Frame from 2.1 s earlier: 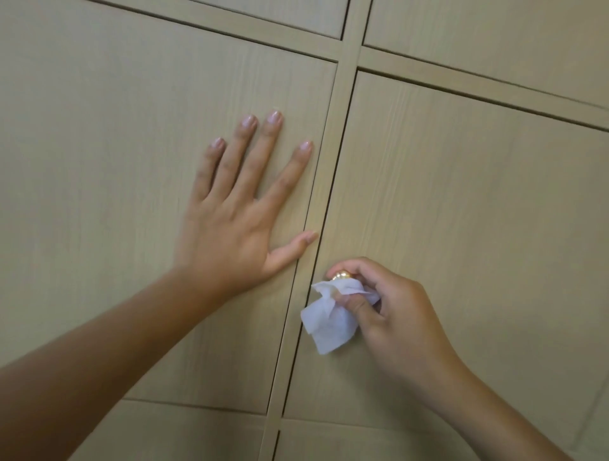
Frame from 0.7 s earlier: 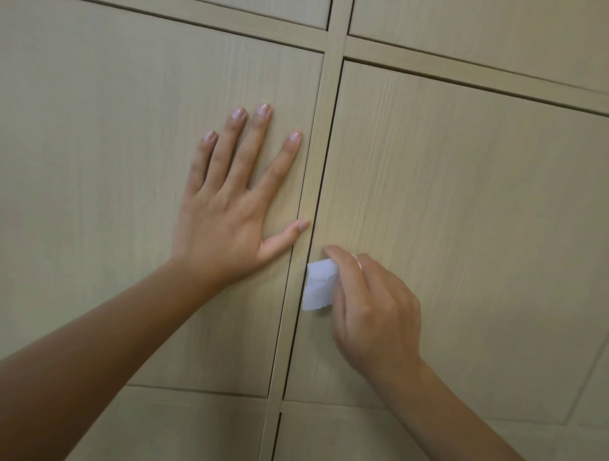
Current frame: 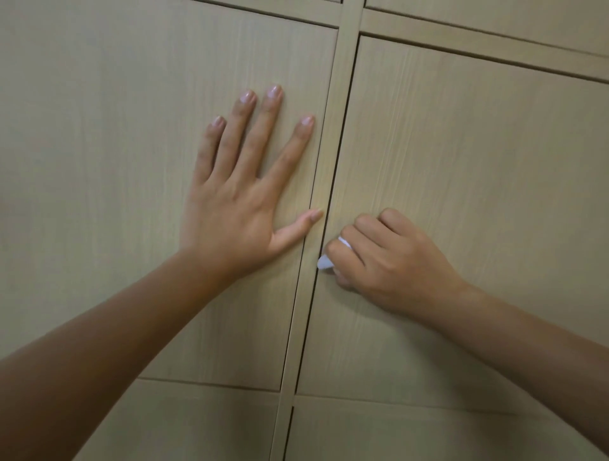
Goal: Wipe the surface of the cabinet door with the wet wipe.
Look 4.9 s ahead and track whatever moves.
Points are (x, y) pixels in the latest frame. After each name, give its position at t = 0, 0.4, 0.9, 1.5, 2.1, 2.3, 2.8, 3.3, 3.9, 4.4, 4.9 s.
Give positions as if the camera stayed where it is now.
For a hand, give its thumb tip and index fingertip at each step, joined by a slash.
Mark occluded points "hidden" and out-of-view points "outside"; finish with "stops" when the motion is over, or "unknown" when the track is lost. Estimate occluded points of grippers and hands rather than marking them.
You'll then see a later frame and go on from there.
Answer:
white wet wipe: (327, 259) (332, 248) (343, 263) (398, 292) (536, 300) (598, 313) outside outside outside outside outside
left hand: (314, 201)/(297, 117) (315, 202)/(298, 118) (313, 201)/(297, 118) (313, 200)/(298, 115) (437, 208)/(437, 129) (507, 225)/(510, 151) outside outside outside stops
right hand: (332, 238)/(358, 247) (343, 231)/(352, 249) (334, 261)/(357, 244) (381, 312)/(389, 259) (527, 283)/(516, 260) (592, 291)/(577, 260) outside outside outside outside outside

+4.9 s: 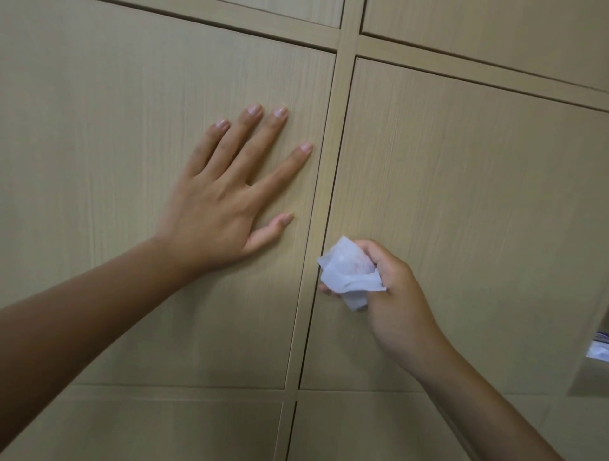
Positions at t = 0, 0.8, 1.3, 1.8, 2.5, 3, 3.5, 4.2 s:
white wet wipe: (350, 271) (347, 258) (342, 275) (335, 284) (343, 279) (363, 267) (382, 327) (196, 442)
left hand: (287, 203)/(297, 136) (279, 209)/(288, 145) (280, 210)/(288, 144) (280, 208)/(288, 144) (280, 209)/(288, 145) (281, 211)/(288, 145) (266, 259)/(261, 191) (83, 427)/(63, 354)
right hand: (343, 273)/(330, 262) (353, 275)/(345, 246) (361, 256)/(357, 245) (356, 253)/(345, 245) (360, 247)/(348, 239) (373, 254)/(370, 247) (373, 317)/(373, 282) (198, 444)/(185, 426)

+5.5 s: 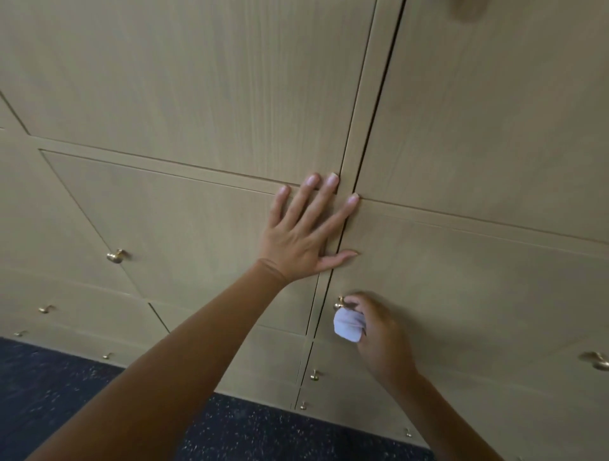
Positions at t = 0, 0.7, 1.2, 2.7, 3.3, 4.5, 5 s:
white wet wipe: (348, 324) (338, 316) (335, 317) (347, 320) (323, 313) (339, 300) (343, 304)
right hand: (359, 323)/(347, 301) (347, 325)/(329, 312) (341, 323)/(332, 309) (345, 324)/(338, 313) (332, 306)/(333, 317) (337, 295)/(342, 306) (343, 308)/(339, 311)

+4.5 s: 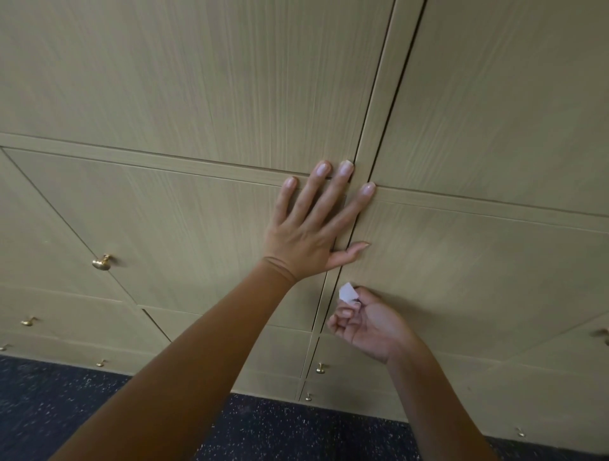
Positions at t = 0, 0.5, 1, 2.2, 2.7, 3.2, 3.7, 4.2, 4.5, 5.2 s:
white wet wipe: (349, 295) (353, 299) (403, 320) outside outside outside outside outside outside outside
left hand: (366, 234)/(362, 176) (365, 233)/(362, 175) (366, 232)/(364, 178) outside outside outside stops
right hand: (345, 289)/(353, 301) (353, 303)/(350, 306) (401, 315)/(390, 315) outside outside outside outside outside outside outside

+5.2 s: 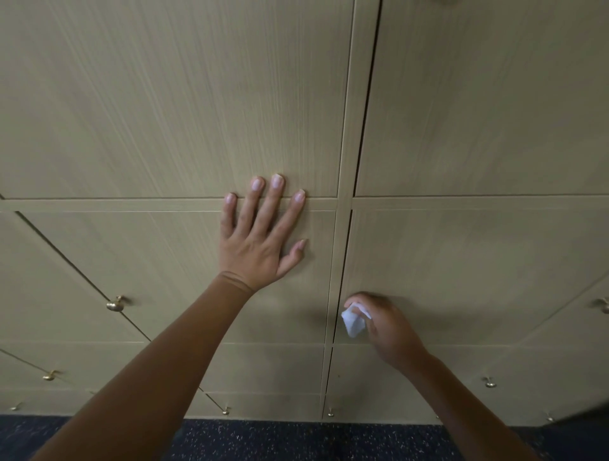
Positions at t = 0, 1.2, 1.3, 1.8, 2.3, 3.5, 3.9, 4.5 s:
white wet wipe: (354, 320) (343, 306) (344, 305) (344, 311) (343, 306) (392, 302) (406, 317) (486, 408)
left hand: (302, 234)/(295, 189) (302, 234)/(296, 187) (302, 234)/(296, 187) (303, 234)/(295, 189) (303, 233)/(295, 189) (304, 237)/(297, 189) (292, 271)/(286, 246) (297, 382)/(295, 343)
right hand: (367, 316)/(351, 312) (353, 300)/(341, 314) (353, 299)/(341, 310) (354, 306)/(344, 312) (348, 305)/(352, 305) (392, 301)/(392, 298) (407, 315)/(406, 306) (481, 406)/(478, 393)

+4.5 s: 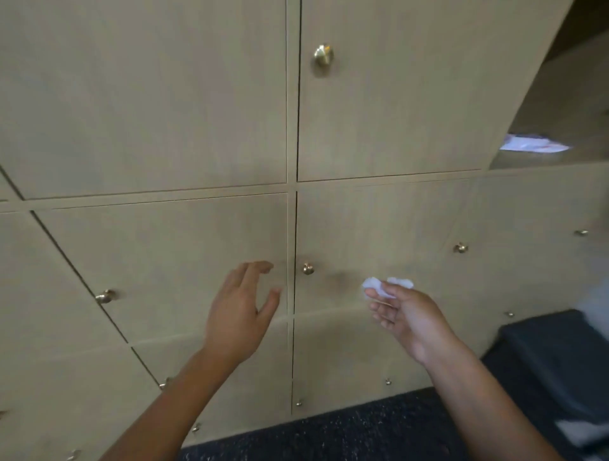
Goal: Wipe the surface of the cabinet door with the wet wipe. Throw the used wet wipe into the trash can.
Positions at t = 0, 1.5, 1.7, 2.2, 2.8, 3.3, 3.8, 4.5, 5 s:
white wet wipe: (383, 286) outside outside outside outside outside outside outside outside
left hand: (276, 285)/(271, 269) outside outside outside outside outside outside outside outside
right hand: (380, 285)/(378, 280) outside outside outside outside outside outside outside outside

